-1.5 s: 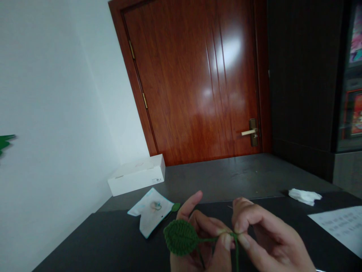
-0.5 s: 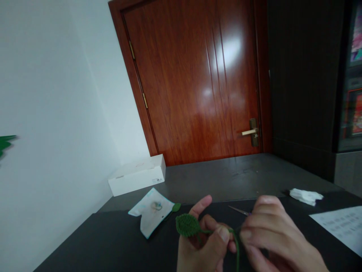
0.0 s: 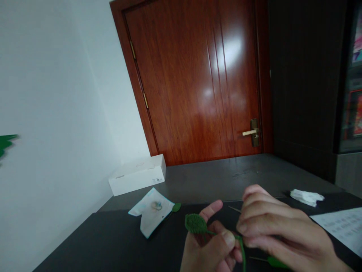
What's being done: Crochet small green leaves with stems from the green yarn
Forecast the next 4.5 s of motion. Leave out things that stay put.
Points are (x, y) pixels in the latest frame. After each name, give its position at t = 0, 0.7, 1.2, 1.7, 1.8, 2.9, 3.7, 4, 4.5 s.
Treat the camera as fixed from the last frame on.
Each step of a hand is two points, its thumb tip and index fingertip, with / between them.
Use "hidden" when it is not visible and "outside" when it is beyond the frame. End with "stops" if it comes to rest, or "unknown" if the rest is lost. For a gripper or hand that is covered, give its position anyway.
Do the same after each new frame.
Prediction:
green crocheted leaf with stem: (196, 224) (193, 226) (178, 230) (176, 241) (178, 239) (189, 226) (178, 214) (171, 207) (174, 201)
purple-handled scissors: hidden hidden hidden (233, 190) (233, 190) (233, 190) (233, 190) (233, 190) (231, 201)
right hand: (250, 248)/(239, 239) (248, 247)/(239, 251) (248, 235)/(231, 230) (231, 229)/(227, 225) (228, 231)/(228, 228) (235, 215)/(238, 220) (283, 239)/(279, 242) (267, 227)/(262, 229) (246, 215)/(244, 211)

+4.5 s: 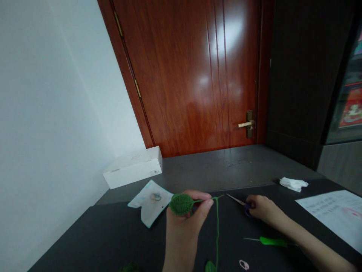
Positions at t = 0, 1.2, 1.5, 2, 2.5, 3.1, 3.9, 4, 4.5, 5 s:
green crocheted leaf with stem: (182, 203) (193, 211) (192, 211) (202, 216) (193, 204) (223, 226) (227, 220) (224, 217) (240, 231) (239, 223)
purple-handled scissors: (245, 205) hidden hidden hidden hidden hidden (277, 194) hidden (277, 216) (292, 212)
left hand: (209, 200)/(209, 199) (212, 200)/(216, 202) (214, 201)/(218, 202) (225, 207)/(230, 210) (222, 205)/(222, 203) (245, 228)/(239, 226) (242, 216)/(249, 223) (234, 207)/(245, 214) (239, 209)/(250, 213) (251, 224)/(260, 220)

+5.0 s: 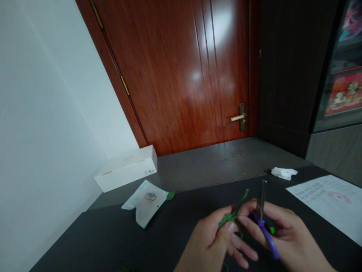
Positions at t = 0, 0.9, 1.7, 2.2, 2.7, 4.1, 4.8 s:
green crocheted leaf with stem: (227, 221) (211, 202) (218, 208) (225, 212) (225, 211) (223, 202) (225, 205)
purple-handled scissors: (262, 223) (235, 235) (239, 228) (242, 222) (240, 219) (236, 206) (238, 203)
left hand: (238, 221)/(248, 215) (214, 207)/(218, 196) (216, 213)/(219, 192) (225, 218)/(226, 195) (225, 218)/(224, 195) (224, 207)/(228, 199) (227, 208)/(228, 198)
right hand: (238, 220)/(240, 226) (226, 269)/(225, 235) (226, 249)/(229, 227) (232, 237)/(236, 227) (235, 233)/(233, 227) (237, 214)/(228, 193) (244, 208)/(230, 189)

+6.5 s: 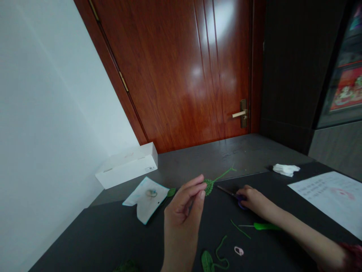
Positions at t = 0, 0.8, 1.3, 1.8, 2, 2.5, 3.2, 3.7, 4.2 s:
green crocheted leaf with stem: (207, 187) (211, 201) (214, 207) (214, 209) (215, 206) (214, 210) (219, 227) (219, 229) (218, 223)
left hand: (204, 193)/(211, 187) (211, 203)/(213, 192) (209, 197)/(212, 198) (211, 200)/(213, 207) (209, 197)/(212, 205) (214, 213)/(216, 214) (217, 223)/(219, 228) (218, 226)/(218, 233) (216, 222)/(219, 227)
right hand: (237, 200)/(234, 195) (233, 192)/(230, 188) (218, 211)/(221, 222) (219, 213)/(220, 224) (220, 211)/(221, 222) (218, 217)/(218, 226) (219, 219)/(222, 229) (217, 222)/(221, 230) (219, 219)/(221, 228)

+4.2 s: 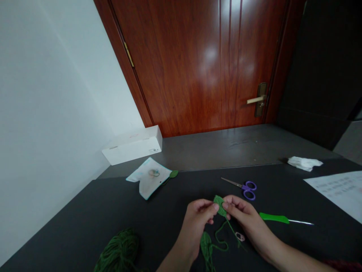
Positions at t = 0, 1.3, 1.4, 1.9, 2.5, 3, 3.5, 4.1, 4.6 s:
green crocheted leaf with stem: (221, 206) (218, 204) (217, 202) (215, 207) (217, 214) (215, 211) stops
left hand: (219, 205)/(221, 210) (218, 204)/(219, 209) (218, 203)/(219, 206) (215, 201)/(216, 206) (220, 222)/(225, 209) (218, 215)/(219, 209) (216, 216)/(217, 207) (219, 216)/(219, 216) (218, 211)/(217, 218)
right hand: (223, 202)/(224, 212) (221, 204)/(221, 210) (219, 205)/(220, 211) (218, 209)/(221, 219) (219, 212)/(221, 220) (218, 217)/(219, 221) (218, 212)/(217, 222) (217, 216)/(217, 227) (217, 215)/(217, 224)

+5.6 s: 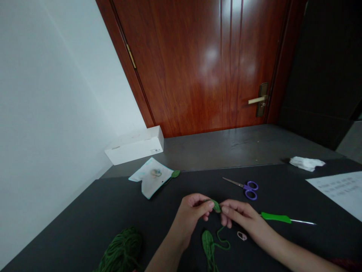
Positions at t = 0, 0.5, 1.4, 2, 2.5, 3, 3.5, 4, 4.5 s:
green crocheted leaf with stem: (215, 206) (216, 208) (217, 208) (213, 203) (215, 200) (216, 199) (216, 199) (215, 203) (208, 196)
left hand: (215, 203)/(217, 207) (214, 203)/(215, 200) (213, 197)/(214, 206) (208, 194)/(210, 205) (220, 207)/(220, 212) (220, 212)/(221, 211) (220, 207)/(221, 213) (212, 196)/(214, 198) (193, 184)/(198, 186)
right hand: (220, 209)/(219, 218) (220, 211)/(222, 218) (219, 212)/(224, 225) (219, 211)/(222, 223) (220, 207)/(224, 219) (220, 205)/(224, 217) (220, 206)/(224, 220) (219, 210)/(222, 221) (218, 211)/(217, 218)

